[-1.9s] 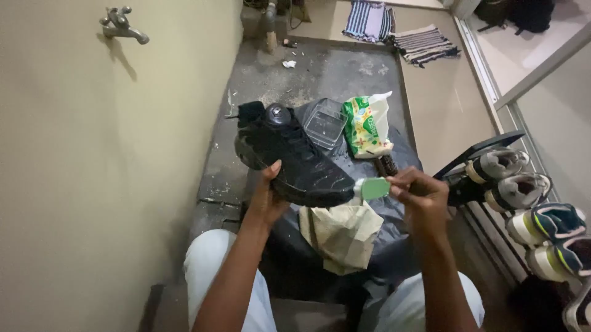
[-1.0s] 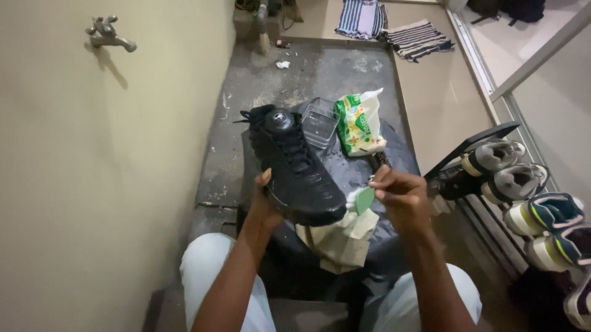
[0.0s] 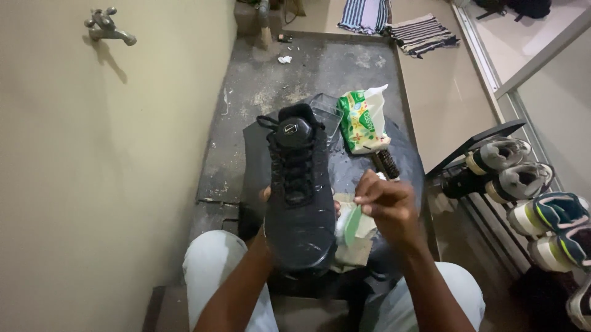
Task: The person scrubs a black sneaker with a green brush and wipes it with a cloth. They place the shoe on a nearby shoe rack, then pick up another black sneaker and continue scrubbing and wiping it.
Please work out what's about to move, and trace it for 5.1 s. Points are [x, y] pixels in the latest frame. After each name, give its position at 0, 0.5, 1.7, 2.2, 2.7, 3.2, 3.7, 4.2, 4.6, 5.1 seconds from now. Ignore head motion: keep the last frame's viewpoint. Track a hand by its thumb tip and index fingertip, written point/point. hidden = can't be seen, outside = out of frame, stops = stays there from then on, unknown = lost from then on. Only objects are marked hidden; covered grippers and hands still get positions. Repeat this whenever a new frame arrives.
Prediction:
black sneaker: [298, 189] [296, 200] [293, 172] [281, 159] [276, 156] [274, 156] [264, 152] [270, 151] [271, 151] [280, 145]
green brush: [354, 221] [348, 242] [367, 222] [356, 207] [345, 205] [348, 200] [360, 186] [355, 186] [353, 186] [342, 191]
left hand: [268, 185]/[288, 177] [268, 194]/[292, 178] [288, 202]/[299, 164] [296, 208]/[281, 163] [307, 203]/[291, 167] [313, 194]/[298, 165] [310, 185]/[281, 160] [307, 190]/[290, 163] [312, 187]/[291, 161] [307, 180]/[292, 156]
right hand: [360, 207]/[358, 205] [359, 217]/[361, 225] [383, 214]/[382, 210] [376, 204]/[376, 205] [364, 200]/[368, 209] [365, 195]/[369, 201] [375, 184]/[382, 184] [372, 187]/[374, 189] [367, 187]/[372, 186] [353, 190]/[364, 190]

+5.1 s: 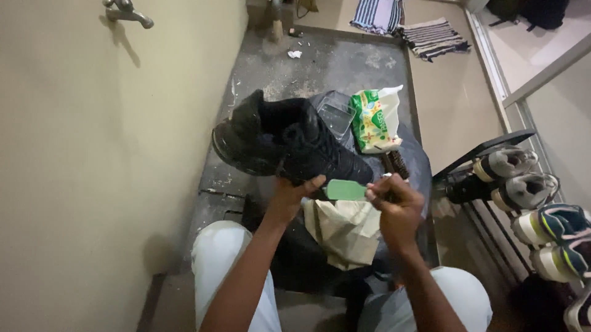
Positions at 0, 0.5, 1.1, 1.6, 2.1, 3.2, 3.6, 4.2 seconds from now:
black sneaker: [291, 141] [285, 143] [284, 143] [291, 146] [286, 145] [290, 142] [291, 142] [273, 141]
green brush: [351, 191] [358, 191] [368, 183] [355, 193] [363, 191] [356, 195] [358, 196] [389, 182]
left hand: [317, 178]/[301, 154] [321, 173]/[297, 146] [325, 171]/[301, 148] [325, 172]/[303, 148] [321, 171]/[298, 145] [319, 170]/[298, 150] [319, 171]/[297, 145] [301, 162]/[280, 137]
right hand: [362, 191]/[374, 192] [374, 188]/[380, 186] [387, 186]/[388, 186] [366, 193]/[372, 194] [375, 188]/[379, 188] [365, 187]/[372, 188] [365, 191]/[373, 192] [398, 185]/[404, 182]

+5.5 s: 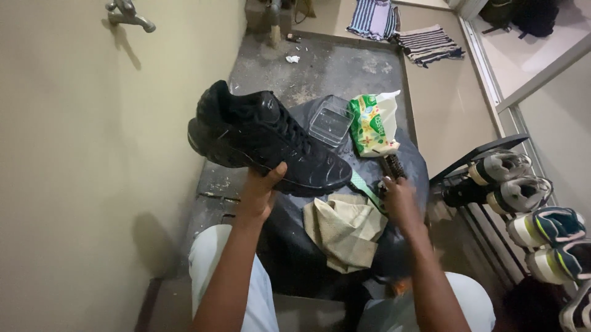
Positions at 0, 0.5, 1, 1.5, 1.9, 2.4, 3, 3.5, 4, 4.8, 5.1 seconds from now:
black sneaker: [268, 140] [275, 146] [278, 144] [276, 144] [278, 145] [277, 144] [275, 144] [276, 146] stops
crumpled white tissue: [385, 183] [375, 173] [344, 186] [341, 186] [347, 184] [339, 184] [351, 180] [361, 178] [380, 182] [369, 180] [366, 177]
left hand: [285, 164]/[266, 139] [286, 171]/[277, 144] [291, 164]/[284, 140] [299, 168]/[282, 143] [304, 168]/[287, 145] [304, 163]/[284, 140] [301, 167]/[284, 140] [300, 168]/[285, 142] [289, 165]/[276, 138] [283, 165]/[277, 141] [285, 167]/[279, 143]
right hand: [385, 193]/[384, 188] [374, 180]/[378, 175] [353, 198]/[345, 185] [348, 193]/[342, 175] [343, 190]/[341, 182] [341, 193]/[336, 182] [354, 189]/[353, 178] [367, 184]/[364, 175] [383, 184]/[384, 169] [371, 186]/[375, 171] [360, 192]/[369, 169]

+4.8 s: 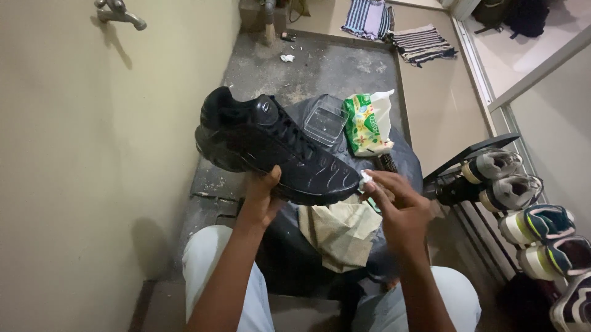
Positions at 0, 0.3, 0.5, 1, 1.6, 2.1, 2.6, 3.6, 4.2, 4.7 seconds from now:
black sneaker: [275, 149] [274, 149] [275, 151] [276, 157] [274, 162] [275, 161] [274, 159] [283, 161] [285, 157] [296, 165]
crumpled white tissue: [365, 182] [361, 180] [363, 180] [367, 180] [364, 178] [346, 180] [342, 180] [370, 175] [394, 175] [389, 184]
left hand: [278, 166]/[272, 141] [281, 167]/[273, 143] [287, 169]/[273, 144] [298, 181]/[269, 152] [307, 182]/[283, 156] [303, 171]/[282, 157] [300, 165]/[278, 151] [303, 170]/[286, 151] [279, 162]/[287, 149] [263, 159]/[290, 147]
right hand: [366, 187]/[371, 171] [355, 192]/[365, 170] [351, 192]/[366, 171] [365, 193]/[370, 174] [352, 193]/[367, 173] [339, 191]/[346, 177] [338, 192]/[336, 181] [369, 179]/[371, 170] [401, 178]/[400, 162] [387, 184]/[386, 176]

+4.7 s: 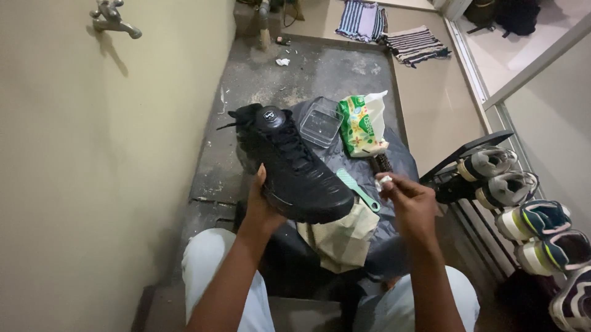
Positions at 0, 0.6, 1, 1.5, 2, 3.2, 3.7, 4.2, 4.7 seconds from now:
black sneaker: [291, 166] [292, 169] [308, 171] [338, 164] [339, 170] [324, 190] [320, 185] [324, 180] [327, 179]
crumpled white tissue: [383, 183] hidden hidden hidden hidden [348, 235] [367, 216] [359, 215] [364, 212]
left hand: [259, 161]/[285, 149] [258, 167]/[280, 154] [279, 166]/[300, 156] [324, 180]/[310, 156] [332, 225]/[303, 153] [329, 252]/[332, 223] [328, 239]/[326, 210] [335, 231]/[336, 203] [343, 232]/[342, 199]
right hand: [382, 183]/[380, 175] [353, 207]/[350, 189] [353, 195]/[324, 194] [354, 192]/[346, 205] [357, 193]/[355, 203] [349, 216]/[340, 217] [365, 225]/[367, 206] [373, 230]/[361, 206] [372, 224]/[371, 211]

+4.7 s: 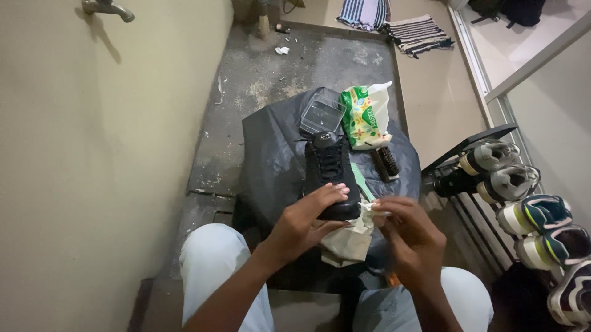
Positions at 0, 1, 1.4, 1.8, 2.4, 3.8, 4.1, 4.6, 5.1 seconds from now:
black sneaker: [331, 175] [333, 172] [332, 173] [332, 174] [328, 172] [328, 172] [330, 171] [320, 167] [322, 167]
crumpled white tissue: [368, 210] [342, 213] [341, 215] [350, 216] [360, 202] [353, 206] [328, 217] [370, 195] [355, 201]
left hand: [346, 230]/[346, 197] [348, 224]/[354, 195] [345, 224]/[352, 198] [347, 228]/[350, 198] [339, 223]/[337, 190] [340, 228]/[341, 190] [342, 223]/[345, 191] [332, 212]/[322, 169] [331, 217]/[322, 175]
right hand: [376, 223]/[376, 210] [352, 224]/[348, 215] [350, 230]/[346, 218] [354, 225]/[354, 217] [359, 207]/[358, 203] [354, 208]/[354, 204] [334, 225]/[329, 215] [375, 191]/[369, 182] [357, 212]/[358, 197]

